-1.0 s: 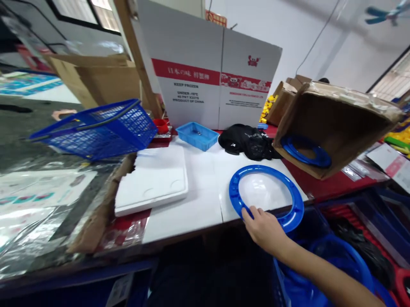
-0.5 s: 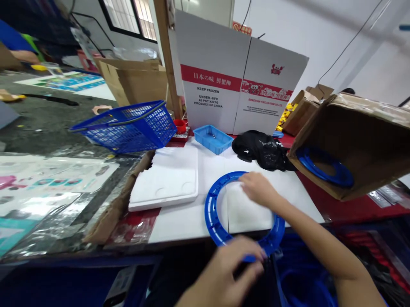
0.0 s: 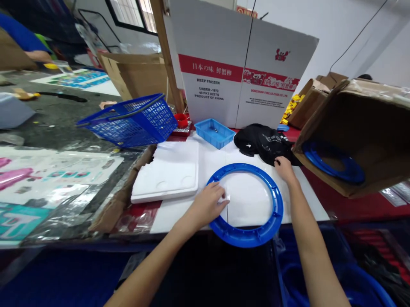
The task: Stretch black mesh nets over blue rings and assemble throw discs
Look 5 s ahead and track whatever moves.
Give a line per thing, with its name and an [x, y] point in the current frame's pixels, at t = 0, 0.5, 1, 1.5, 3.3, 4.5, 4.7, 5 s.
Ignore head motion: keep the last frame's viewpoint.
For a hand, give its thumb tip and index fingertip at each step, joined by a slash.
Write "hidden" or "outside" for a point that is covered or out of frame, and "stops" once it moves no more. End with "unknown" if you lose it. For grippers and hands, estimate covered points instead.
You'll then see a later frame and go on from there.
blue plastic ring: [244, 205] [246, 210] [242, 209] [240, 208] [254, 192] stops
black mesh net with Throw Ball logo: hidden hidden hidden [274, 147] [271, 183] [250, 182] [248, 190] [249, 197]
left hand: [228, 201]/[225, 200] [234, 179]/[237, 172] [231, 177]/[237, 171] [236, 177]/[237, 172] [254, 169]/[255, 166] [244, 174]/[246, 176] [247, 187]/[252, 173] [249, 191]/[258, 168]
right hand: [277, 162]/[273, 160] [222, 134]/[218, 135] [255, 135]/[256, 133] [287, 158]/[287, 157] [290, 178]/[291, 184] [268, 192]/[263, 174] [270, 186]/[255, 173] [265, 183]/[259, 184]

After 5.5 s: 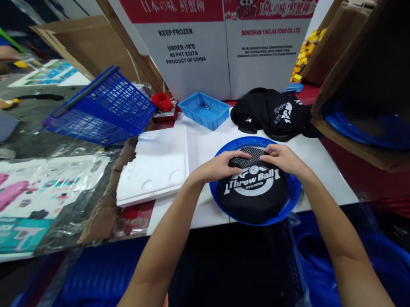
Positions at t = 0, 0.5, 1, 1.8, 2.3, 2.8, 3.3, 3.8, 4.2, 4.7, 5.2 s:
blue plastic ring: [255, 180] [255, 180] [245, 196] [244, 195] [244, 195] [245, 196] [245, 196] [245, 196] [246, 196] [245, 194] [237, 178]
black mesh net with Throw Ball logo: [252, 183] [248, 182] [242, 191] [242, 188] [242, 187] [242, 186] [243, 185] [244, 184] [246, 184] [245, 179] [237, 170]
left hand: [244, 172]/[254, 158] [232, 166]/[243, 154] [229, 174]/[228, 178] [241, 155]/[242, 155] [240, 151]/[241, 151] [238, 151]/[241, 152] [240, 150]/[243, 152] [239, 151]/[244, 152] [242, 171]/[245, 167] [241, 204]/[248, 204] [240, 193]/[244, 191]
right hand: [259, 157]/[266, 156] [260, 162]/[260, 161] [257, 164]/[250, 167] [257, 157]/[248, 157] [254, 154]/[246, 154] [255, 155]/[246, 153] [255, 154]/[245, 151] [254, 155]/[248, 154] [255, 154]/[247, 151] [254, 219]/[245, 208] [251, 191]/[246, 189]

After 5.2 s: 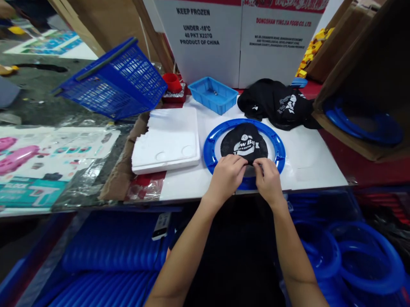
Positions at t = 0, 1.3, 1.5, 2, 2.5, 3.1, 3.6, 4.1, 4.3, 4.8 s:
blue plastic ring: [244, 153] [246, 156] [246, 155] [246, 156] [248, 179] [251, 190] stops
black mesh net with Throw Ball logo: [244, 147] [245, 154] [245, 154] [245, 153] [248, 173] [249, 182] [249, 180] stops
left hand: [246, 167]/[250, 166] [246, 182]/[250, 184] [245, 183]/[250, 186] [239, 172]/[242, 171] [239, 158]/[235, 154] [242, 154]/[243, 150] [240, 147]/[248, 148] stops
right hand: [256, 166]/[251, 165] [259, 182]/[253, 184] [259, 182]/[254, 185] [266, 180]/[259, 175] [268, 197]/[266, 188] [250, 152]/[247, 152] [249, 145]/[250, 147] stops

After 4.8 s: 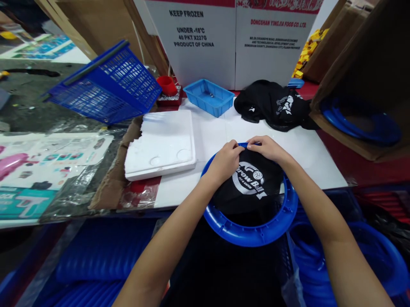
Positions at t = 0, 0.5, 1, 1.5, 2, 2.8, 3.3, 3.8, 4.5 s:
blue plastic ring: [249, 194] [248, 193] [252, 167] [249, 182] [247, 191] [245, 189] stops
black mesh net with Throw Ball logo: [247, 182] [247, 183] [249, 161] [247, 179] [246, 184] [245, 182] stops
left hand: [237, 153]/[245, 150] [239, 153]/[244, 150] [223, 160]/[225, 153] [257, 219]/[266, 215] [256, 156]/[256, 153] [251, 143]/[253, 145] [249, 144]/[252, 146] [249, 144]/[251, 146] [258, 179]/[258, 166]
right hand: [248, 147]/[246, 148] [249, 145]/[248, 147] [276, 171]/[277, 170] [262, 158]/[263, 159] [263, 153]/[261, 155] [254, 143]/[252, 141] [255, 142]/[252, 143] stops

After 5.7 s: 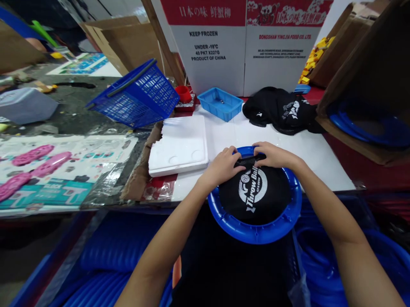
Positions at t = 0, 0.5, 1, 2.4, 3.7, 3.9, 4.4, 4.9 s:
left hand: [243, 166]/[241, 161] [236, 155]/[238, 153] [234, 154]/[237, 152] [240, 153]/[243, 147] [242, 164]/[240, 163] [255, 163]/[257, 162] [251, 154]/[252, 156] [249, 154]/[252, 153]
right hand: [255, 165]/[254, 159] [260, 153]/[259, 154] [258, 152]/[258, 154] [248, 151]/[248, 153] [280, 173]/[276, 174] [278, 167]/[274, 169] [279, 162]/[277, 166] [279, 161]/[280, 167]

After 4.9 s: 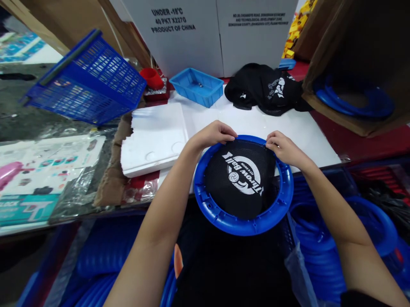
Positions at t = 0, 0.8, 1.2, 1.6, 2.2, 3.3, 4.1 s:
blue plastic ring: [243, 185] [243, 185] [245, 187] [243, 186] [244, 192] [249, 196] [248, 195]
black mesh net with Throw Ball logo: [240, 177] [240, 178] [242, 181] [241, 180] [241, 184] [245, 187] [244, 185]
left hand: [235, 140]/[238, 139] [233, 140]/[238, 142] [249, 156]/[255, 149] [250, 158]/[248, 150] [246, 155]/[246, 152] [238, 146]/[239, 149] [239, 146]/[239, 149]
right hand: [267, 144]/[268, 150] [268, 146]/[267, 152] [270, 148]/[269, 153] [267, 145]/[265, 151] [257, 156]/[254, 153] [257, 148]/[254, 153] [248, 145]/[247, 148]

